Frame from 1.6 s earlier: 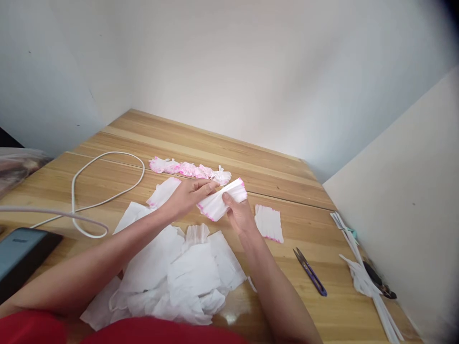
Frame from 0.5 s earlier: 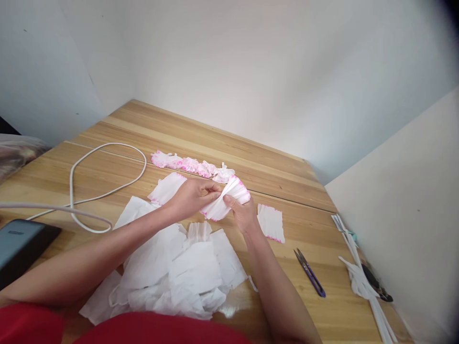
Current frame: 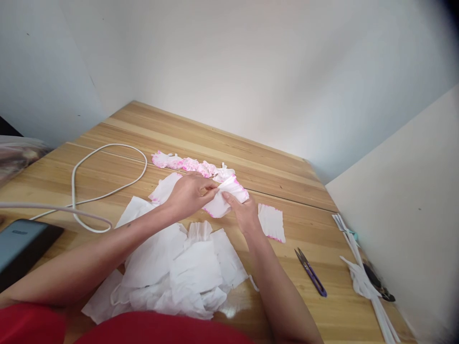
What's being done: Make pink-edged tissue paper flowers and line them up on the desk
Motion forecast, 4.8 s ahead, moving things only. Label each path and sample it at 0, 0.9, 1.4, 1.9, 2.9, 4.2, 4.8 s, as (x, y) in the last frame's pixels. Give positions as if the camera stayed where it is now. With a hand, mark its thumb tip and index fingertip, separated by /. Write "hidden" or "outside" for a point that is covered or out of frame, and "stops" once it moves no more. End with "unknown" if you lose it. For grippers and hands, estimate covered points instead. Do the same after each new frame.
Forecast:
right hand: (223, 193)/(223, 191) (223, 193)/(222, 188) (224, 193)/(223, 190) (221, 194)/(220, 187) (221, 193)/(218, 189) (250, 180)/(237, 173) (222, 192)/(219, 188)

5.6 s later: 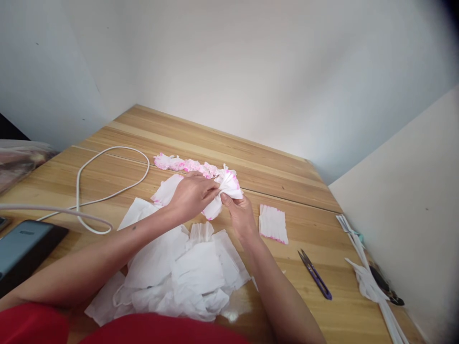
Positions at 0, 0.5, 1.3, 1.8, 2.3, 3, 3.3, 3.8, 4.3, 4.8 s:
left hand: (217, 189)/(216, 197) (221, 192)/(219, 197) (215, 188)/(219, 193) (215, 189)/(214, 198) (214, 190)/(216, 195) (220, 193)/(220, 192) (215, 196)/(225, 183) (218, 191)/(220, 195) (214, 189)/(217, 192) (215, 188)/(215, 195)
right hand: (221, 193)/(219, 189) (222, 193)/(221, 188) (221, 194)/(218, 194) (227, 191)/(228, 194) (235, 187)/(232, 185) (221, 194)/(222, 190) (227, 192)/(226, 192) (223, 193)/(220, 191) stops

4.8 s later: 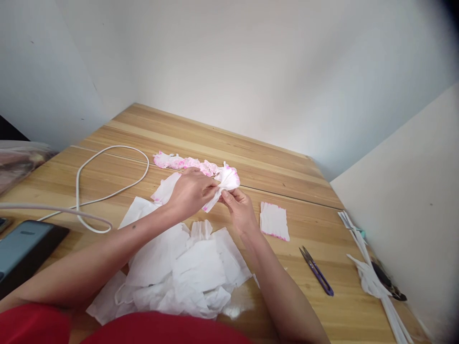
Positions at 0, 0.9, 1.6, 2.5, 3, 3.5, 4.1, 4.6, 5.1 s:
pink-edged white tissue paper flower: (222, 186) (225, 190) (213, 212) (209, 237) (210, 239) (215, 230) (218, 221) (219, 223) (214, 214)
left hand: (215, 186)/(215, 193) (217, 188)/(218, 191) (193, 212)/(197, 207) (197, 239)/(198, 238) (208, 213)/(217, 205) (208, 209)/(211, 205) (213, 225)/(214, 218) (207, 218)/(211, 218) (210, 216)/(208, 214)
right hand: (223, 191)/(219, 191) (221, 193)/(218, 190) (212, 213)/(211, 205) (208, 240)/(207, 235) (211, 243)/(203, 240) (214, 232)/(212, 229) (214, 226)/(216, 223) (248, 213)/(236, 203) (242, 223)/(241, 217)

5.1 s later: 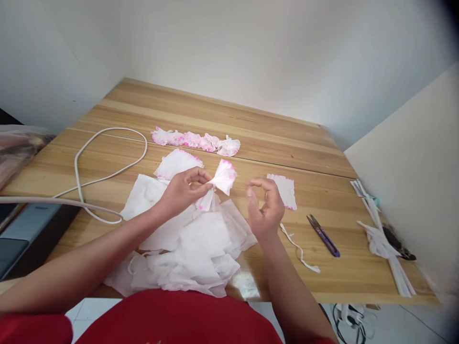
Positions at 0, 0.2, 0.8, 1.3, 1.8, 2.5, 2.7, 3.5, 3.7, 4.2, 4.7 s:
left hand: (213, 186)/(212, 185) (215, 184)/(210, 184) (218, 189)/(217, 190) (216, 191)/(216, 193) (213, 192)/(215, 194) (213, 192)/(216, 195) (212, 190)/(215, 193) (213, 183)/(207, 183) (213, 184)/(208, 182) (211, 186)/(207, 184) (217, 193)/(213, 191)
right hand: (247, 190)/(246, 183) (230, 196)/(227, 199) (224, 194)/(223, 192) (220, 196)/(222, 194) (221, 195)/(222, 194) (225, 192)/(223, 192) (226, 192)/(221, 190) (222, 200)/(214, 180) (225, 201)/(215, 180) (224, 202)/(215, 182) (220, 199)/(216, 191)

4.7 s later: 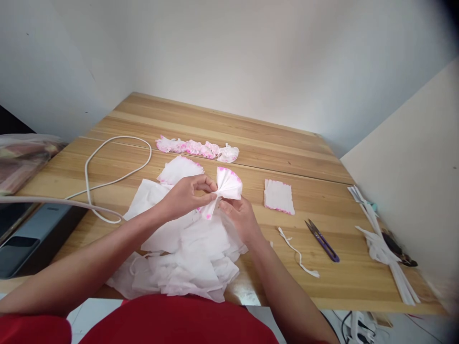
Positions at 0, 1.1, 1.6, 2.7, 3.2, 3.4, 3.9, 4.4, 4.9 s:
pink-edged white tissue paper flower: (220, 193) (234, 195) (230, 193) (230, 196) (228, 196) (235, 195) (236, 198) (228, 213) (228, 218)
left hand: (217, 195)/(213, 194) (242, 217)/(230, 215) (226, 189)/(222, 195) (210, 182)/(213, 180) (217, 186)/(215, 196) (212, 182)/(215, 188) (222, 208)/(227, 188) (232, 218)/(219, 216) (230, 226)/(220, 224)
right hand: (219, 201)/(216, 194) (233, 199)/(228, 188) (230, 196)/(226, 190) (231, 197)/(224, 187) (228, 197)/(222, 187) (236, 195)/(229, 188) (236, 197)/(232, 194) (232, 212)/(226, 216) (232, 216)/(225, 225)

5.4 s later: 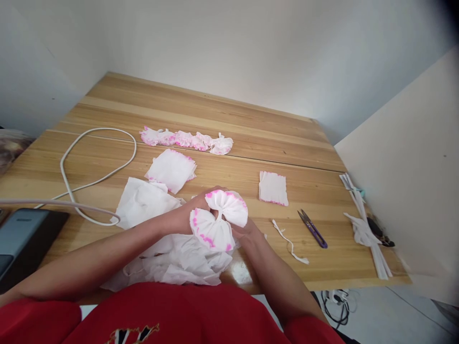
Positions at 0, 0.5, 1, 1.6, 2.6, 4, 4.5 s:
pink-edged white tissue paper flower: (219, 218) (218, 210) (215, 205) (214, 206) (227, 183) (225, 185) (220, 190)
left hand: (229, 222)/(224, 216) (236, 222)/(234, 211) (237, 225)/(224, 214) (236, 214)/(220, 216) (200, 189)/(201, 185) (217, 193)/(214, 193) (227, 201)/(216, 178)
right hand: (219, 212)/(215, 207) (216, 213)/(212, 193) (214, 215)/(209, 205) (211, 218)/(211, 215) (235, 190)/(232, 192) (229, 193)/(226, 194) (229, 194)/(226, 195)

